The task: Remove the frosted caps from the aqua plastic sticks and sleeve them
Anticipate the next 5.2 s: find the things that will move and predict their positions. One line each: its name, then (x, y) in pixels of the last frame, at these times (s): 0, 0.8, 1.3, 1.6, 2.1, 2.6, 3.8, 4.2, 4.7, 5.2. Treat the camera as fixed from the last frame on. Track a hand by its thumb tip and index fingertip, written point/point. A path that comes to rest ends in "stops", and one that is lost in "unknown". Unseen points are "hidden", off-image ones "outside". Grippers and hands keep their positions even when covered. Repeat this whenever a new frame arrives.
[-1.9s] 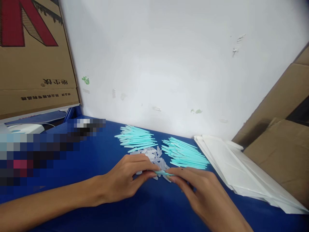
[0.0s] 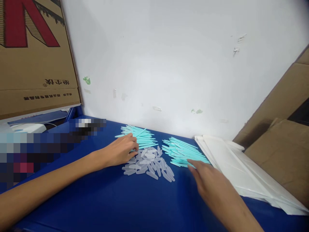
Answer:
aqua plastic stick: (186, 166) (190, 184) (171, 170) (168, 170) (163, 174) (142, 130) hidden hidden hidden hidden
aqua plastic stick: hidden hidden hidden hidden hidden hidden hidden hidden (192, 160) (173, 157)
frosted plastic cap: hidden hidden hidden hidden hidden hidden hidden hidden (153, 177) (152, 154)
left hand: (136, 152)/(136, 153) (140, 146)/(140, 147) (152, 150)/(150, 150) (154, 156)/(151, 156) (159, 169)/(157, 164) (137, 130)/(135, 131) (144, 154)/(148, 155) (149, 179)/(155, 178) (152, 177)/(156, 177) (152, 150)/(150, 151)
right hand: (192, 167)/(186, 163) (192, 178)/(193, 185) (176, 172)/(170, 169) (175, 174)/(169, 172) (169, 181)/(161, 166) (187, 175)/(186, 158) (190, 163)/(191, 153) (190, 159)/(194, 161) (193, 156)/(198, 160) (181, 159)/(176, 156)

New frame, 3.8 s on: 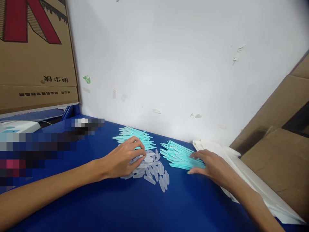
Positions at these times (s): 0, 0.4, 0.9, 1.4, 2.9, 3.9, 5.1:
aqua plastic stick: hidden hidden (191, 166) (172, 163) (135, 135) hidden hidden
frosted plastic cap: hidden hidden (152, 183) (151, 159) hidden hidden hidden
aqua plastic stick: hidden hidden hidden hidden hidden (176, 162) (163, 160)
frosted plastic cap: hidden hidden hidden hidden hidden (143, 155) (150, 159)
left hand: (143, 159)/(146, 159) (147, 185)/(153, 184) (150, 182)/(155, 183) (151, 155)/(149, 156) (133, 135)/(129, 136) (145, 154)/(142, 155) (148, 160)/(154, 158)
right hand: (188, 169)/(190, 159) (189, 164)/(193, 167) (192, 162)/(197, 166) (181, 165)/(175, 161) (185, 156)/(181, 153) (178, 162)/(170, 156) (172, 166)/(168, 155)

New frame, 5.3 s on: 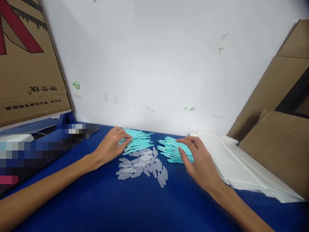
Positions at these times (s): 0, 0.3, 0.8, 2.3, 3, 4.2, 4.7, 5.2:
aqua plastic stick: hidden hidden hidden hidden hidden (173, 161) (168, 157) (160, 162)
left hand: (133, 141)/(133, 140) (132, 142)/(131, 137) (133, 150)/(136, 141) (135, 153)/(137, 148) (135, 151)/(136, 151) (146, 157)/(144, 156) (147, 157)/(146, 158) (147, 159)/(144, 160)
right hand: (181, 149)/(176, 141) (180, 150)/(174, 146) (178, 152)/(172, 151) (179, 156)/(175, 154) (179, 159)/(180, 160) (172, 161)/(168, 159) (173, 159)/(166, 155) (171, 164)/(158, 158)

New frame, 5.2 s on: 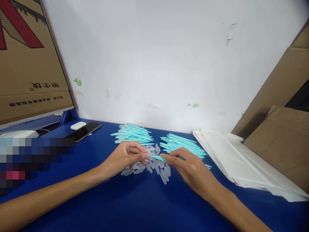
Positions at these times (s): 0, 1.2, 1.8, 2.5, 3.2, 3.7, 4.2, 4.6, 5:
aqua plastic stick: (163, 159) (144, 137) (140, 141) hidden hidden hidden hidden hidden hidden
aqua plastic stick: (181, 167) (181, 167) (181, 165) (181, 159) (169, 156) (165, 158) (163, 155) (164, 157) (160, 161)
frosted plastic cap: hidden hidden hidden hidden (144, 150) (147, 155) (148, 153) (149, 154) (150, 160)
left hand: (150, 156)/(147, 157) (136, 135)/(137, 136) (135, 143)/(135, 143) (139, 151)/(139, 151) (141, 152)/(142, 151) (142, 158)/(143, 158) (145, 157)/(150, 155) (143, 153)/(151, 151) (147, 160)/(153, 157)
right hand: (174, 161)/(161, 155) (184, 148)/(180, 145) (184, 163)/(184, 165) (184, 155)/(179, 155) (175, 159)/(170, 156) (176, 160)/(167, 156) (178, 160)/(167, 155) (177, 160)/(167, 155) (172, 163)/(162, 159)

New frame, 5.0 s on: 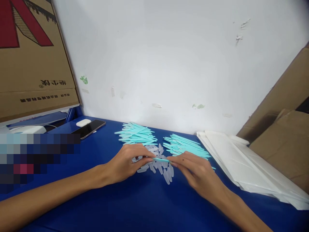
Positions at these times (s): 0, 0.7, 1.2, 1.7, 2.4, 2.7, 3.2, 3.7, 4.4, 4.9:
aqua plastic stick: (166, 161) (163, 148) (156, 138) (142, 128) hidden hidden hidden hidden hidden hidden
frosted plastic cap: (154, 159) (149, 147) (142, 139) hidden hidden hidden hidden hidden hidden hidden
left hand: (152, 160)/(158, 157) (145, 149)/(153, 144) (142, 141)/(147, 137) (133, 131)/(135, 130) (134, 136)/(133, 135) (150, 160)/(158, 160) (160, 187)/(165, 189) (163, 189)/(163, 189) (157, 188)/(159, 191) (157, 187)/(164, 189)
right hand: (177, 163)/(167, 159) (189, 151)/(187, 150) (186, 155)/(188, 156) (184, 161)/(192, 165) (178, 184)/(191, 182) (170, 188)/(182, 189) (167, 189)/(175, 189) (169, 185)/(176, 191) (165, 187)/(175, 192) (167, 184)/(177, 192)

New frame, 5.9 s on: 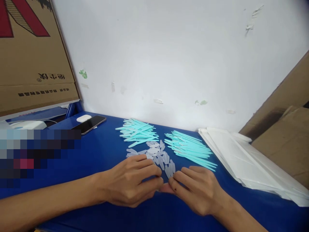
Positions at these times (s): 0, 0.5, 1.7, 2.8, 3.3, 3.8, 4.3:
aqua plastic stick: hidden hidden hidden hidden (189, 157) (189, 156) (175, 158)
left hand: (156, 182)/(159, 185) (163, 187)/(159, 187) (145, 181)/(148, 189) (147, 153)/(148, 152) (146, 160)/(146, 158) (146, 156)/(146, 157) (149, 151)/(158, 143)
right hand: (168, 179)/(176, 188) (167, 181)/(176, 188) (172, 178)/(169, 178) (189, 152)/(190, 151) (192, 157)/(192, 158) (191, 155)/(193, 156) (182, 158)/(174, 156)

